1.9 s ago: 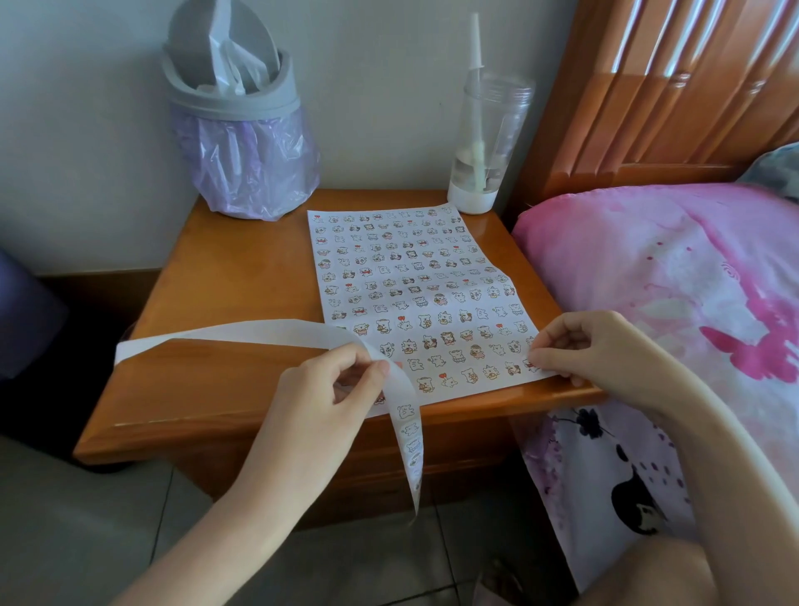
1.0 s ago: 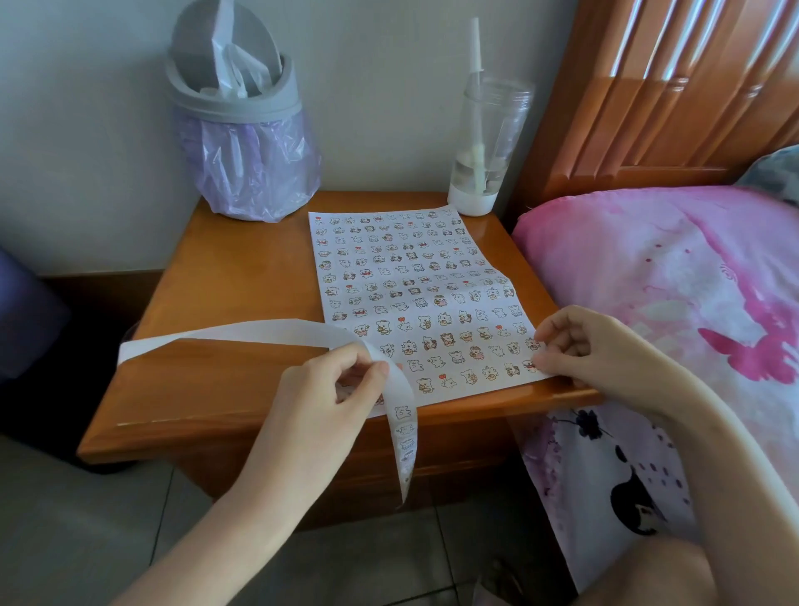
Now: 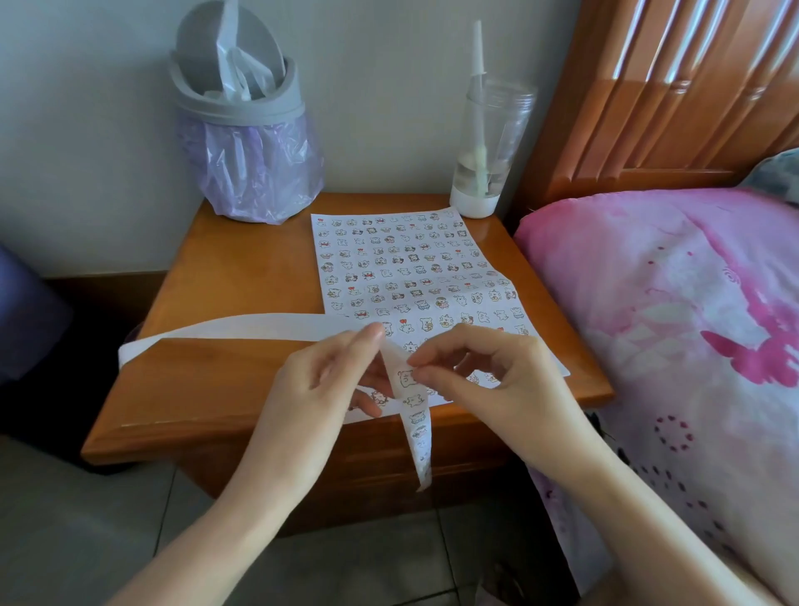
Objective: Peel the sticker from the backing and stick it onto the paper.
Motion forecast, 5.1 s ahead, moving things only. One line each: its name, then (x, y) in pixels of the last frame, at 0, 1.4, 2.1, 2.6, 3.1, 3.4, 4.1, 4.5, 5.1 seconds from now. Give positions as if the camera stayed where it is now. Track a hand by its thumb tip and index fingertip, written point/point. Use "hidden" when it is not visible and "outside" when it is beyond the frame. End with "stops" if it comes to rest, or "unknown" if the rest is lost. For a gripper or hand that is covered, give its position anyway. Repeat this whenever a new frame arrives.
small square cartoon sticker: (406, 377) (407, 377) (411, 375) (560, 355) (554, 360) stops
left hand: (382, 328)/(412, 357) (397, 348)/(414, 363) (393, 346)/(407, 358) (399, 354)/(408, 363) (400, 359)/(410, 373) (400, 361)/(408, 370) stops
right hand: (418, 372)/(408, 365) (419, 368)/(410, 363) (414, 368)/(417, 370) (550, 342)/(548, 351) (546, 347)/(545, 352) (544, 349)/(544, 353) (541, 350)/(542, 352) (536, 356)/(540, 352) (537, 355)/(547, 342)

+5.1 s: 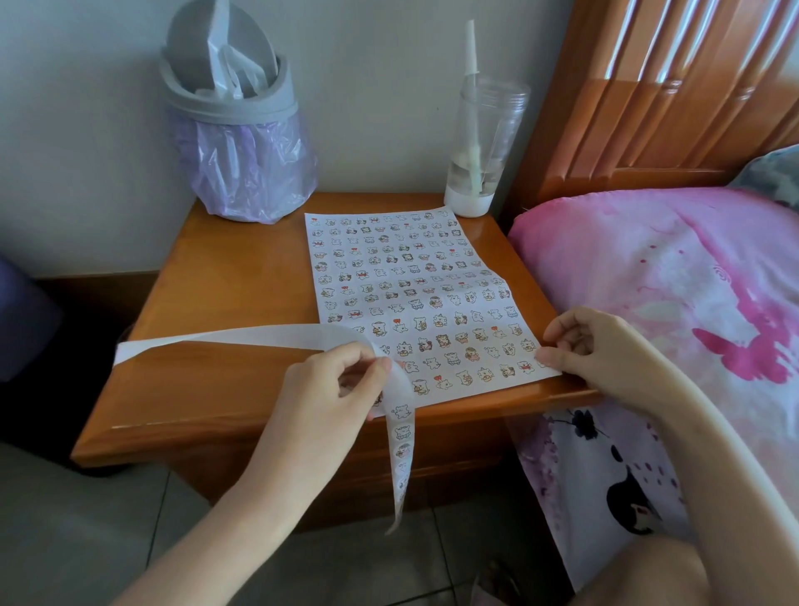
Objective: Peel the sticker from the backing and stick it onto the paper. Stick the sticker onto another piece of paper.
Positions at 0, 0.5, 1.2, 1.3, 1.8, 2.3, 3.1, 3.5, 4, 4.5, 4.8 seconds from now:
long sticker backing strip: (335, 336) (334, 337) (333, 336) (333, 337) (333, 337) (330, 337) (271, 302) (280, 294) (244, 277) (196, 254) (253, 283)
sticker-covered paper sheet: (409, 297) (409, 297) (409, 297) (409, 297) (409, 297) (409, 297) (409, 297) (411, 296) (373, 281) (291, 332) (262, 350)
plain white paper sheet: hidden hidden hidden hidden hidden hidden hidden hidden (497, 295) (497, 295) (432, 288)
small cartoon cat sticker: (401, 412) (400, 413) (400, 412) (400, 413) (401, 413) (400, 413) (321, 359) (317, 324) hidden hidden hidden
left hand: (393, 362)/(397, 371) (396, 362)/(397, 370) (395, 361)/(398, 366) (395, 361)/(398, 368) (394, 363)/(393, 366) (391, 356)/(392, 367) (299, 302)/(312, 312) (285, 294)/(304, 290) unknown
right hand: (531, 354)/(541, 340) (524, 336)/(541, 331) (520, 328)/(543, 322) (498, 347)/(533, 328) (492, 304)/(499, 285) (403, 347)/(397, 288) (392, 410)/(389, 284) (406, 405)/(375, 365) (346, 342)/(317, 320) (251, 405)/(232, 346) (396, 319)/(403, 261)

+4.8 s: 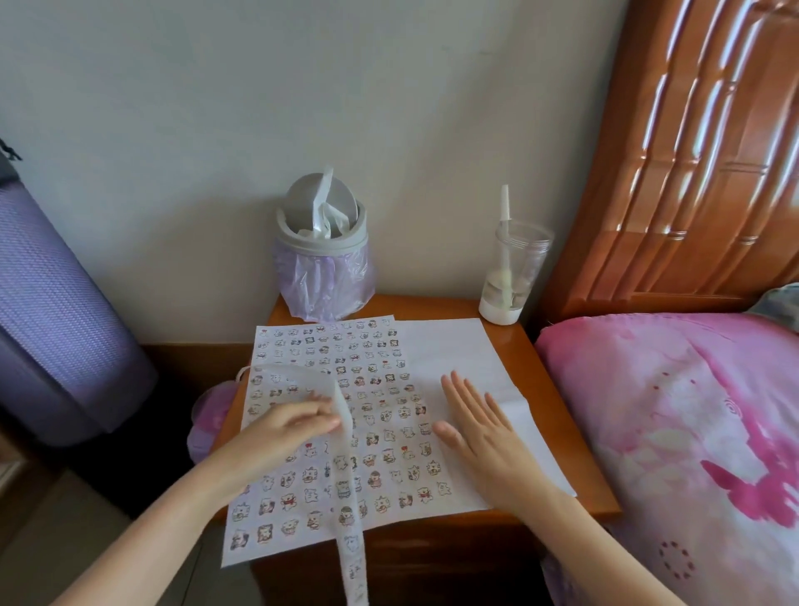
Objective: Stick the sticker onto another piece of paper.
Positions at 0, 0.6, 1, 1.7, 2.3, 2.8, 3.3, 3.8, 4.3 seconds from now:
long sticker backing strip: (327, 387) (292, 395) (309, 393) (335, 402) (378, 297) (379, 315) (387, 323) (387, 328) (387, 335)
plain white paper sheet: (464, 402) (474, 422) (490, 419) stops
small cartoon cat sticker: hidden hidden hidden (340, 446) (383, 305) (391, 324) (393, 328) (393, 334) (394, 338)
small cartoon cat sticker: hidden hidden hidden hidden (384, 327) (396, 347) (396, 352) (396, 359) (401, 361)
small reddish cartoon sticker: hidden hidden hidden hidden (386, 353) (401, 364) (398, 370) (399, 376) (408, 376)
left hand: (347, 413)/(354, 401) (304, 432)/(317, 440) (321, 428)/(335, 429) (336, 398)/(358, 407) (376, 291)/(381, 292) (387, 315)/(395, 320) (384, 316)/(396, 323) (385, 321)/(394, 330) (386, 326)/(395, 336)
right hand: (434, 426)/(442, 371) (484, 449)/(477, 392) (496, 449)/(490, 393) (355, 513)/(346, 499) (382, 337)/(387, 340) (392, 322)/(387, 317) (393, 330)/(390, 326) (396, 337)/(392, 332) (399, 341)/(391, 337)

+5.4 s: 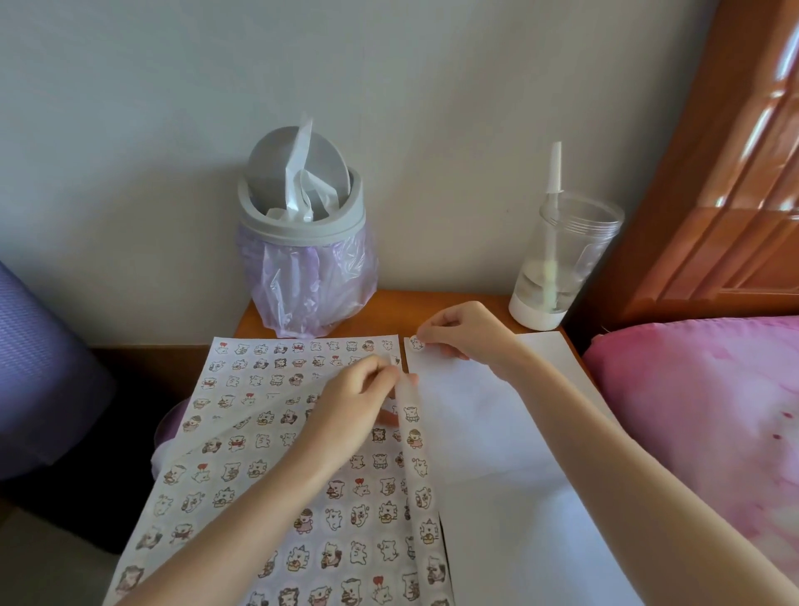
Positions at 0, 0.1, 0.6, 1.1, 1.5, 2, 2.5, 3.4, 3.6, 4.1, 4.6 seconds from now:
small cartoon cat sticker: (411, 414) (412, 414) (412, 414) (412, 414) (413, 415) (413, 418) (408, 411) (408, 378) (408, 380) (408, 378) (421, 354)
small reddish cartoon sticker: (415, 439) (415, 439) (417, 438) (416, 439) (416, 440) (416, 443) (413, 436) (413, 402) (411, 402) (411, 401) (403, 400)
small cartoon cat sticker: (419, 467) (420, 466) (421, 467) (421, 468) (421, 468) (422, 472) (419, 463) (416, 428) (416, 429) (416, 426) (408, 425)
left hand: (395, 361)/(410, 380) (397, 363)/(408, 383) (398, 363)/(405, 386) (396, 364)/(403, 387) (397, 364)/(402, 387) (397, 366)/(401, 390) (393, 361)/(407, 374) (398, 345)/(411, 371) (404, 360)/(412, 375) (403, 357)/(409, 378) (394, 358)/(404, 369)
right hand: (418, 330)/(416, 336) (419, 331)/(418, 337) (413, 335)/(414, 340) (414, 335)/(414, 340) (411, 338)/(415, 339) (415, 334)/(419, 335) (424, 318)/(419, 321) (412, 376)/(414, 371) (410, 376)/(411, 372) (413, 371)/(408, 369) (426, 349)/(426, 352)

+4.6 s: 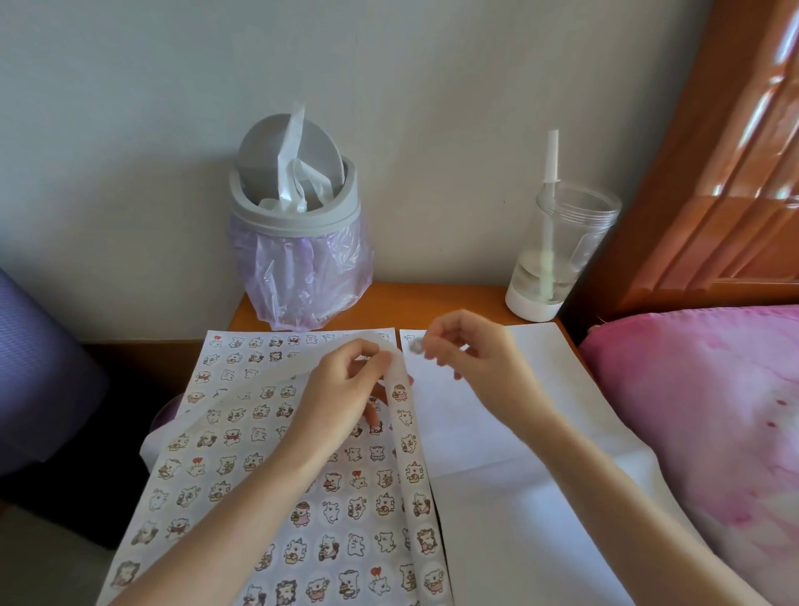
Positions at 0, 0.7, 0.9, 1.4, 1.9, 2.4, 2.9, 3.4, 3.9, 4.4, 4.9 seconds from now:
long sticker backing strip: (385, 344) (380, 349) (379, 348) (378, 348) (377, 348) (377, 348) (377, 348) (365, 330) stops
small cartoon cat sticker: (417, 346) (428, 334) stops
small reddish cartoon sticker: (399, 392) (404, 404) (404, 404) (405, 406) (404, 405) (404, 406) (403, 407) (395, 386) (393, 381) (404, 368) (405, 369)
small cartoon cat sticker: (404, 417) (409, 428) (409, 429) (409, 430) (409, 430) (409, 430) (407, 432) (401, 409) (398, 405) (410, 391) (411, 392)
left hand: (391, 350)/(400, 361) (395, 361)/(402, 373) (393, 361)/(400, 373) (392, 361)/(400, 373) (393, 361)/(400, 375) (393, 361)/(400, 375) (390, 362)/(398, 376) (381, 343)/(391, 350) (381, 338)/(391, 345) (391, 347)/(403, 369) (394, 346)/(408, 366)
right hand: (422, 341)/(423, 343) (431, 327)/(431, 330) (429, 328)/(430, 331) (427, 329)/(427, 331) (427, 328)/(427, 331) (427, 331)/(428, 331) (424, 328)/(432, 322) (403, 329)/(409, 338) (392, 379)/(396, 374) (408, 364)/(407, 359) (409, 363)/(404, 361)

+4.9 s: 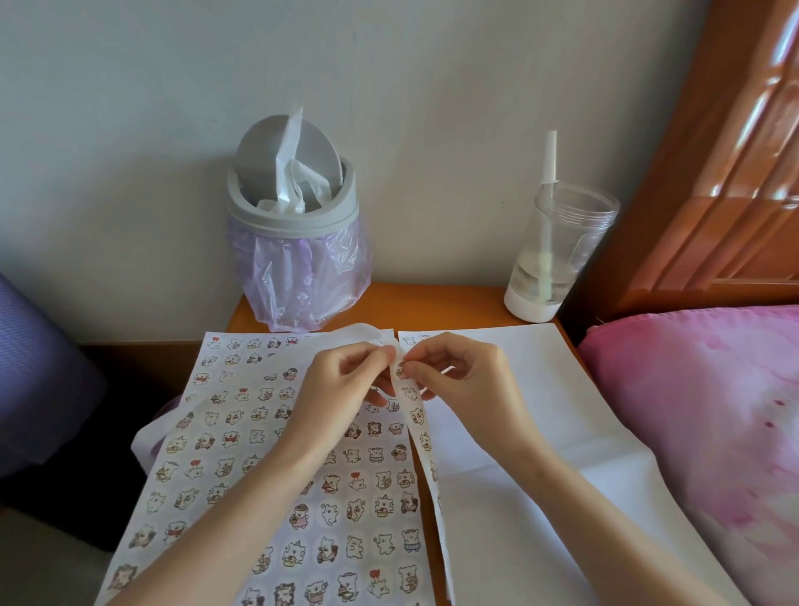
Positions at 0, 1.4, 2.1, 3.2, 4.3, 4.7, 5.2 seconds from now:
long sticker backing strip: (366, 331) (362, 348) (362, 349) (363, 327) (350, 340) (349, 341) (352, 351)
small reddish cartoon sticker: (403, 370) (445, 337) (441, 337) hidden hidden hidden (443, 337)
small cartoon cat sticker: (409, 394) (413, 407) (413, 408) (399, 381) (406, 375) (423, 357) (464, 332)
left hand: (393, 347)/(407, 367) (397, 364)/(409, 378) (398, 363)/(410, 378) (378, 338)/(392, 348) (398, 349)/(410, 367) (397, 353)/(408, 367) (403, 363)/(418, 383)
right hand: (408, 365)/(403, 363) (444, 331)/(444, 332) (434, 336)/(443, 334) (402, 376)/(412, 365) (408, 368)/(406, 364) (427, 352)/(426, 353) (464, 326)/(466, 327)

